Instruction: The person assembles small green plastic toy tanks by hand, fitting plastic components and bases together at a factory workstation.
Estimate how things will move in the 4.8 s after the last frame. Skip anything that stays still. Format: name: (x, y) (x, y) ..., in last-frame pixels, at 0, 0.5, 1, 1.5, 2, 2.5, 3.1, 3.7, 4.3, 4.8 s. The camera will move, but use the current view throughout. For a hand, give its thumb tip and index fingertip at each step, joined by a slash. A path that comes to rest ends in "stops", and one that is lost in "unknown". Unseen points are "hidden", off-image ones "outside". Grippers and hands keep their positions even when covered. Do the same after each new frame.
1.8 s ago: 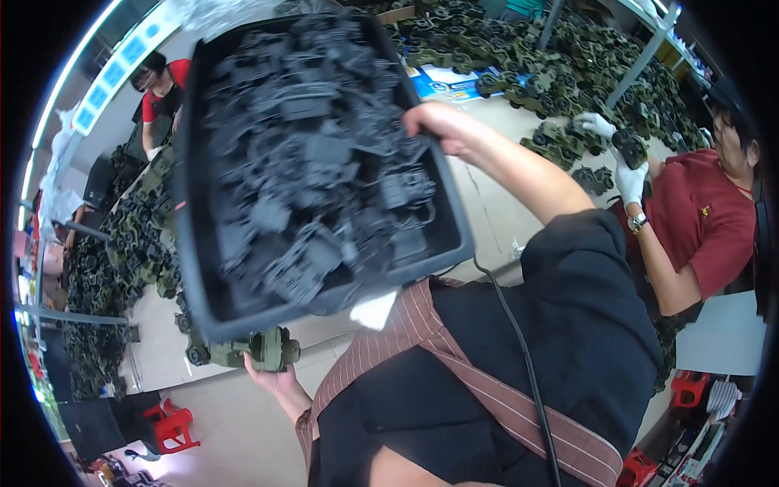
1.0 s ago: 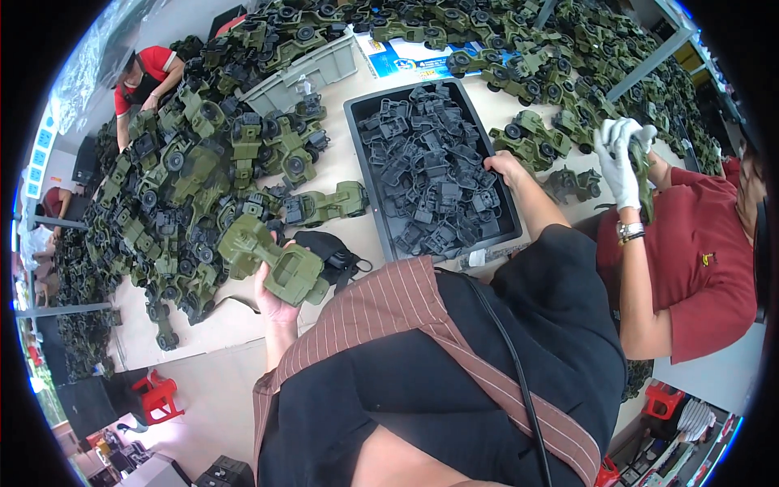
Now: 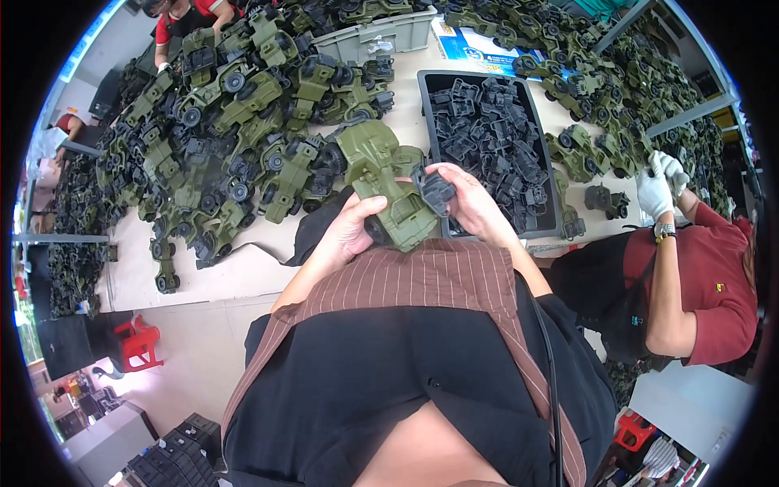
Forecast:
green toy vehicle: (385, 183) (373, 179) (361, 168) (362, 166) (364, 176) (365, 169) (390, 213) (405, 219) (343, 112) (343, 112)
black plastic toy part: (436, 191) (435, 186) (421, 205) (421, 203) (420, 214) (414, 215) (425, 218) (435, 225) hidden hidden
left hand: (386, 200)/(403, 182) (380, 202)/(392, 178) (383, 198)/(382, 168) (394, 201)/(386, 170) (392, 212)/(388, 185) (391, 204)/(379, 172) (400, 246)/(379, 186) (414, 251)/(403, 192) (315, 179)/(326, 140) (325, 179)/(322, 143)
right hand: (443, 171)/(429, 175) (421, 207)/(439, 161) (416, 230)/(416, 181) (417, 227)/(415, 182) (415, 238)/(408, 192) (410, 239)/(408, 193) (432, 180)/(404, 200) (443, 191)/(420, 201) (554, 187)/(565, 177) (561, 167)/(577, 157)

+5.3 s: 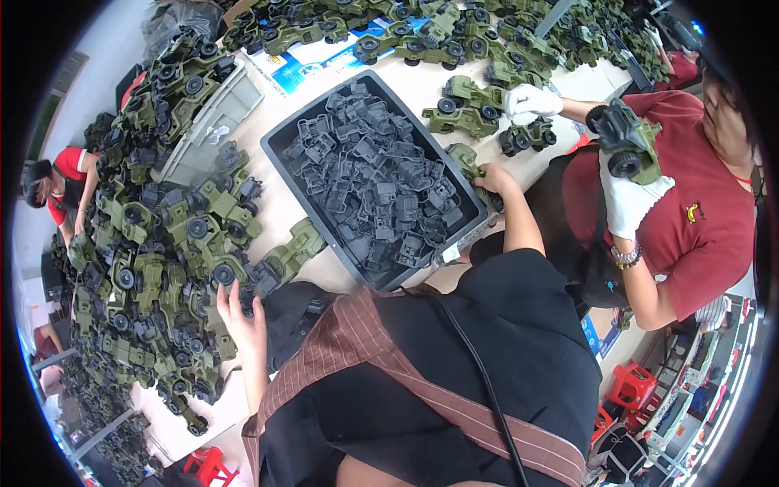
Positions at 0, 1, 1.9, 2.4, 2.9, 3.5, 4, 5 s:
green toy vehicle: (472, 170) (182, 248) stops
green toy vehicle: (460, 119) (460, 119) (468, 121) (332, 190) (259, 307) (253, 334) (237, 319) (236, 331)
black plastic toy part: hidden hidden hidden hidden hidden (407, 205) (319, 281) (307, 317)
left hand: (254, 302)/(234, 282) (245, 324)/(222, 320) (242, 316)/(221, 309) (293, 280)/(294, 253) (253, 314)/(255, 278) (244, 331)/(276, 289) (260, 330)/(244, 284) (285, 337)/(251, 295)
right hand: (476, 187)/(482, 174) (230, 224)/(226, 217) (486, 121)/(482, 120) (381, 180)/(357, 192) (305, 294)/(292, 299) (407, 220)/(409, 185) (332, 298)/(302, 258) (319, 327)/(285, 305)

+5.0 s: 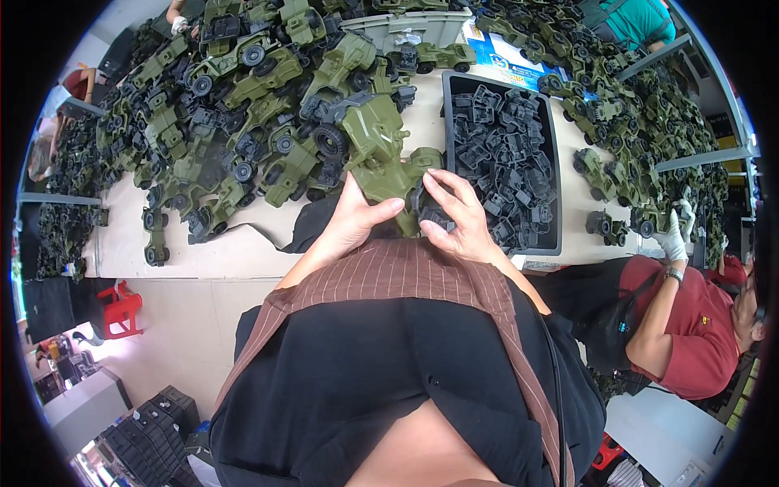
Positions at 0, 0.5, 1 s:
green toy vehicle: (379, 158) (385, 169) (379, 175)
left hand: (404, 205)/(386, 153) (409, 216)/(387, 164) (409, 220)/(383, 172)

